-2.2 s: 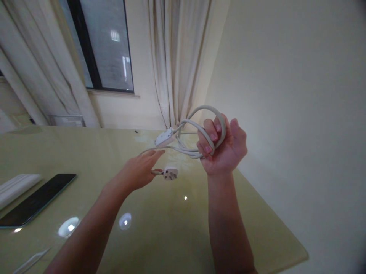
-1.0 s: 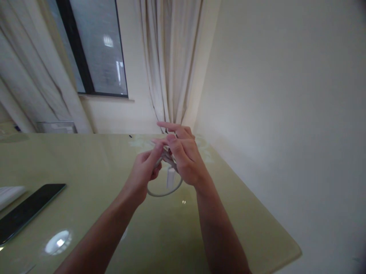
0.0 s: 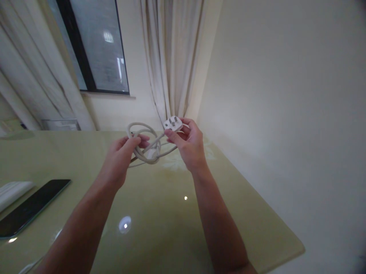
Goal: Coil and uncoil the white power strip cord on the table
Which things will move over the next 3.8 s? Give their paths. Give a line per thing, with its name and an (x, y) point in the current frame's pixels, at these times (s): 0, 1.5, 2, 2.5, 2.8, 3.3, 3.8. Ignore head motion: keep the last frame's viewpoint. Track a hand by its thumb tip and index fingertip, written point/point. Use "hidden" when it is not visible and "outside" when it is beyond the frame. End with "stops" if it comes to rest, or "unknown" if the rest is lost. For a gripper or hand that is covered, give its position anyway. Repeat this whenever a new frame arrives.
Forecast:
white power strip with cord and plug: (152, 145) (148, 152) (153, 163) (155, 176) (152, 177) (148, 173) (149, 169)
left hand: (143, 138)/(147, 141) (116, 129)/(117, 141) (122, 141)/(129, 143) (141, 139)/(142, 153) (145, 144)/(144, 163) (139, 139)/(142, 152) (142, 133)/(146, 139)
right hand: (165, 128)/(176, 120) (318, 136)/(315, 119) unknown

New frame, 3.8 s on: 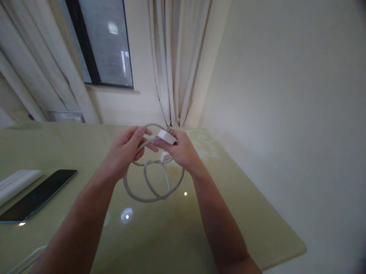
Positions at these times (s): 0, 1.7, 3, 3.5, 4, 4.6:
white power strip with cord and plug: (154, 164) (190, 159) (162, 154) (149, 159) (159, 164) (172, 171)
right hand: (151, 141)/(159, 144) (233, 110)/(216, 112) (184, 137)/(179, 132) (143, 150)/(147, 153) unknown

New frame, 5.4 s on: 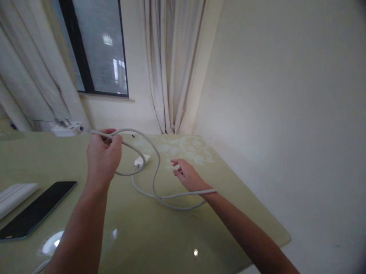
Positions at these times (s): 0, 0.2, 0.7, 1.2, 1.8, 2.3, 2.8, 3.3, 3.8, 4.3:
white power strip with cord and plug: (143, 166) (143, 169) (162, 167) (171, 182) (165, 190) (165, 190) (161, 192) (165, 187) (163, 185) (162, 177)
right hand: (174, 171)/(170, 164) (181, 209)/(175, 195) (194, 161)/(192, 174) (179, 177)/(180, 173) (166, 192)/(166, 186) (173, 188)/(172, 186) (170, 201)/(168, 196) (178, 182)/(182, 187) (184, 180)/(186, 185) (208, 162)/(205, 170)

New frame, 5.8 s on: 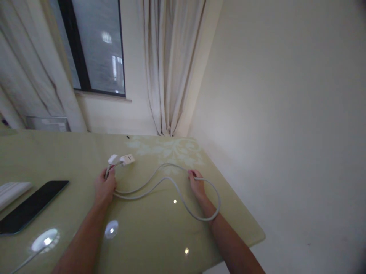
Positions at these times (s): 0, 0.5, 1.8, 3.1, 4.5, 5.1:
white power strip with cord and plug: (160, 183) (164, 194) (157, 175) (157, 201) (149, 199) (150, 206)
left hand: (114, 169)/(115, 171) (108, 170)/(106, 174) (99, 171)/(105, 174) (122, 168)/(123, 169) (150, 181)/(141, 184) (135, 174)/(137, 179)
right hand: (190, 171)/(187, 173) (221, 209)/(222, 213) (207, 159)/(204, 160) (186, 167)/(188, 171) (136, 198)/(146, 200) (159, 170)/(156, 177)

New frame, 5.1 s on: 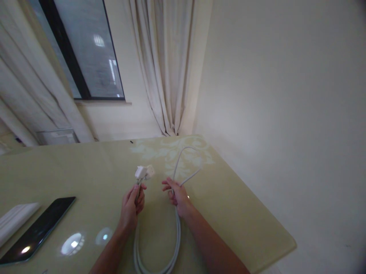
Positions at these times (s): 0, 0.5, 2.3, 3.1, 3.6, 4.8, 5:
white power strip with cord and plug: (160, 217) (162, 213) (155, 207) (164, 197) (165, 188) (158, 170) (157, 170)
left hand: (141, 184)/(144, 188) (147, 186)/(148, 185) (64, 187)/(64, 194) (134, 151)/(138, 152) (167, 166)/(172, 162) (157, 163)/(152, 159) (160, 163)/(156, 158)
right hand: (166, 176)/(163, 183) (169, 174)/(173, 177) (262, 179)/(256, 184) (168, 164)/(174, 165) (157, 170)/(156, 169) (151, 169)/(152, 159) (152, 169)/(150, 157)

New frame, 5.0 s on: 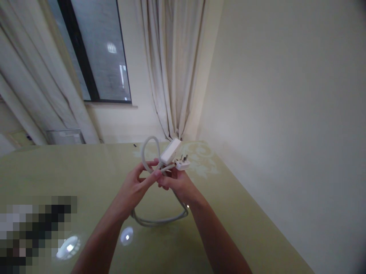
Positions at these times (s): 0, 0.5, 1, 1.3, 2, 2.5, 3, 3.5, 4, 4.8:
white power strip with cord and plug: (160, 179) (160, 180) (162, 182) (169, 179) (165, 191) (146, 186) (151, 190) (149, 179) (144, 179) (152, 182)
left hand: (163, 171)/(159, 164) (169, 172)/(163, 166) (171, 177)/(160, 173) (175, 183)/(163, 178) (176, 180)/(159, 179) (155, 166)/(139, 172) (156, 169)/(151, 177) (156, 173)/(158, 164) (145, 163)/(141, 170) (152, 167)/(151, 174)
right hand: (155, 178)/(153, 164) (164, 162)/(153, 159) (170, 157)/(161, 166) (192, 151)/(184, 155) (181, 155)/(169, 181) (152, 190)/(157, 156) (166, 166)/(163, 165) (176, 167)/(169, 161) (152, 180)/(164, 180) (164, 166)/(168, 170)

